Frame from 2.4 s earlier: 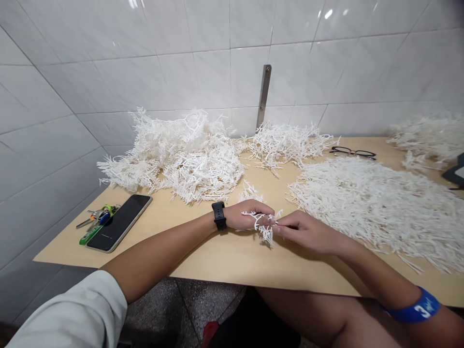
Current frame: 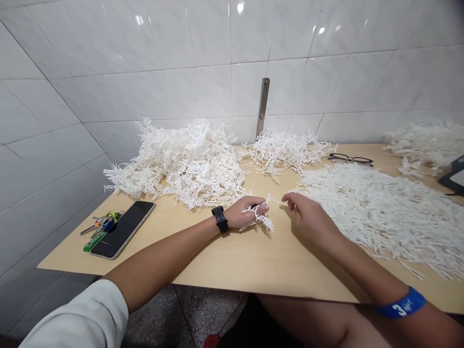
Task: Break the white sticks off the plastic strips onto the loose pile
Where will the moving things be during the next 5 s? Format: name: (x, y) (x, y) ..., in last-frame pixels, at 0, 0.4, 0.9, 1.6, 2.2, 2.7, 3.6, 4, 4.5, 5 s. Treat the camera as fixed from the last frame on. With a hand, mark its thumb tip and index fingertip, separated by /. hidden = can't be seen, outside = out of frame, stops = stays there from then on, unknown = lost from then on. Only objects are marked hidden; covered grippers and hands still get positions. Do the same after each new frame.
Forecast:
bunch of white plastic strips: (261, 216) (263, 215) (262, 215) (269, 225) (262, 211) (252, 202) (260, 209) (261, 208) (255, 203) (255, 203)
left hand: (273, 208)/(260, 217) (273, 207)/(261, 216) (272, 207)/(258, 214) (280, 217)/(267, 226) (272, 202)/(259, 212) (260, 189)/(251, 201) (274, 200)/(260, 209) (274, 199)/(260, 209) (268, 186)/(255, 199) (263, 195)/(254, 203)
right hand: (295, 209)/(283, 203) (285, 205)/(283, 212) (273, 217)/(287, 228) (306, 190)/(298, 193) (269, 215)/(284, 227) (292, 219)/(288, 225) (272, 215)/(293, 230) (277, 222)/(298, 230) (291, 200)/(282, 198) (264, 218)/(286, 232)

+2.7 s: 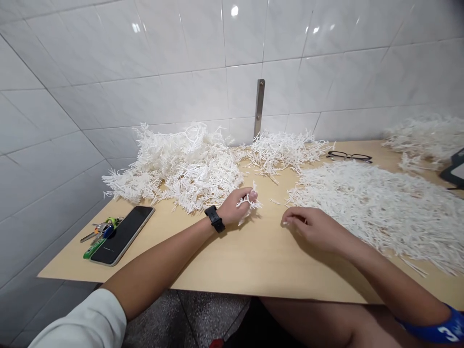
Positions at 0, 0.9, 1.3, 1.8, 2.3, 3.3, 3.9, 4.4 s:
bunch of white plastic strips: (251, 203) (259, 211) (259, 210) (253, 204) (253, 205) (248, 197) (208, 166) (203, 175)
left hand: (258, 190)/(250, 202) (273, 201)/(259, 211) (272, 200)/(258, 210) (265, 187)/(253, 200) (261, 197)/(252, 204) (250, 184)/(247, 192) (216, 154)/(214, 163) (207, 158)/(209, 165)
right hand: (291, 220)/(287, 226) (271, 216)/(292, 231) (276, 222)/(297, 230) (289, 200)/(280, 198) (263, 219)/(285, 233) (269, 205)/(270, 205) (274, 219)/(289, 235) (249, 220)/(247, 203)

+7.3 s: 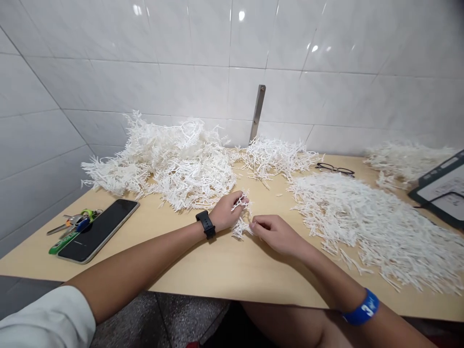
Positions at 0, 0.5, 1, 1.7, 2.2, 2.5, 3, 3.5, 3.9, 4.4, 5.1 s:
bunch of white plastic strips: (242, 216) (242, 209) (243, 211) (246, 220) (239, 211) (240, 211) (243, 214) (241, 212) (242, 213) (239, 204) (239, 205)
left hand: (247, 203)/(241, 209) (246, 197)/(239, 204) (245, 205)/(242, 207) (249, 204)/(244, 208) (246, 196)/(239, 202) (245, 196)/(239, 203) (246, 198)/(239, 205) (243, 197)/(239, 203) (244, 197)/(238, 203) (240, 194)/(234, 200) (241, 192)/(236, 199)
right hand: (250, 225)/(262, 235) (281, 215)/(278, 218) (253, 238)/(268, 248) (257, 232)/(274, 244) (256, 219)/(260, 229) (245, 230)/(259, 242) (247, 229)/(260, 243) (263, 216)/(268, 225) (248, 225)/(261, 241) (272, 225)/(285, 246) (282, 217)/(276, 222)

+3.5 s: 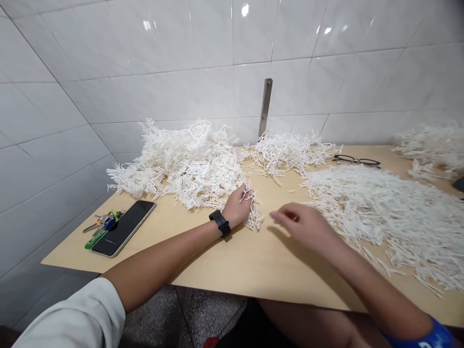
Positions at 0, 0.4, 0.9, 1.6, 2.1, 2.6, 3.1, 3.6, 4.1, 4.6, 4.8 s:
bunch of white plastic strips: (252, 209) (253, 210) (250, 201) (250, 202) (256, 204) (258, 204) (267, 210) (264, 214) (261, 211) (253, 198) (251, 194)
left hand: (254, 193)/(249, 199) (254, 193)/(249, 200) (250, 191)/(245, 197) (251, 189)/(247, 196) (262, 196)/(255, 203) (265, 201)/(264, 203) (276, 221)/(274, 212) (271, 211)/(256, 220) (269, 209)/(254, 219) (261, 192)/(252, 206) (258, 187)/(250, 202)
right hand: (275, 212)/(281, 221) (259, 221)/(273, 237) (283, 221)/(299, 243) (294, 213)/(289, 217) (252, 218)/(256, 221) (268, 221)/(265, 224) (274, 216)/(273, 227) (271, 221)/(277, 236) (272, 224)/(277, 238) (263, 238)/(267, 255) (276, 218)/(278, 233)

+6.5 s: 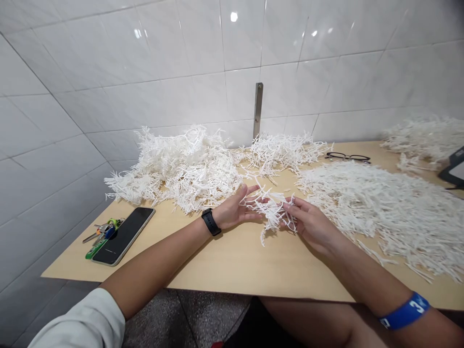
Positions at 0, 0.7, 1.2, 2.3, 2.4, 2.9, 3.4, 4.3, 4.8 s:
bunch of white plastic strips: (272, 210) (284, 201) (284, 202) (275, 221) (274, 221) (264, 220) (262, 231) (263, 237) (254, 231)
left hand: (248, 183)/(261, 187) (266, 239)/(270, 228) (260, 251)/(248, 249) (270, 218)/(268, 204) (271, 221)/(267, 205) (266, 211)/(266, 210) (275, 220)/(276, 213) (276, 221)/(268, 216) (265, 219)/(263, 215)
right hand: (282, 204)/(281, 205) (292, 196)/(298, 195) (291, 198)/(295, 201) (287, 207)/(287, 208) (286, 209)/(284, 207) (274, 214)/(276, 216) (273, 211)/(275, 218) (271, 213)/(270, 220) (272, 214)/(274, 218)

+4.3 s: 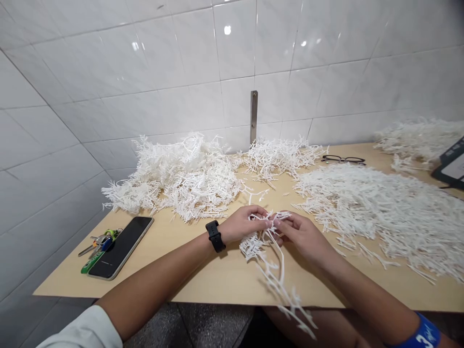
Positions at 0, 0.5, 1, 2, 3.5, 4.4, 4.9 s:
bunch of white plastic strips: (264, 244) (255, 238) (254, 240) (251, 249) (246, 243) (245, 241) (243, 247)
left hand: (276, 226)/(268, 222) (266, 224)/(264, 221) (272, 219)/(266, 223) (278, 252)/(269, 248) (271, 221)/(260, 238) (269, 220)/(259, 236) (271, 231)/(258, 239)
right hand: (271, 219)/(271, 226) (273, 219)/(275, 223) (270, 219)/(272, 228) (273, 236)/(285, 250) (302, 216)/(293, 215) (286, 224)/(290, 239) (263, 225)/(275, 242)

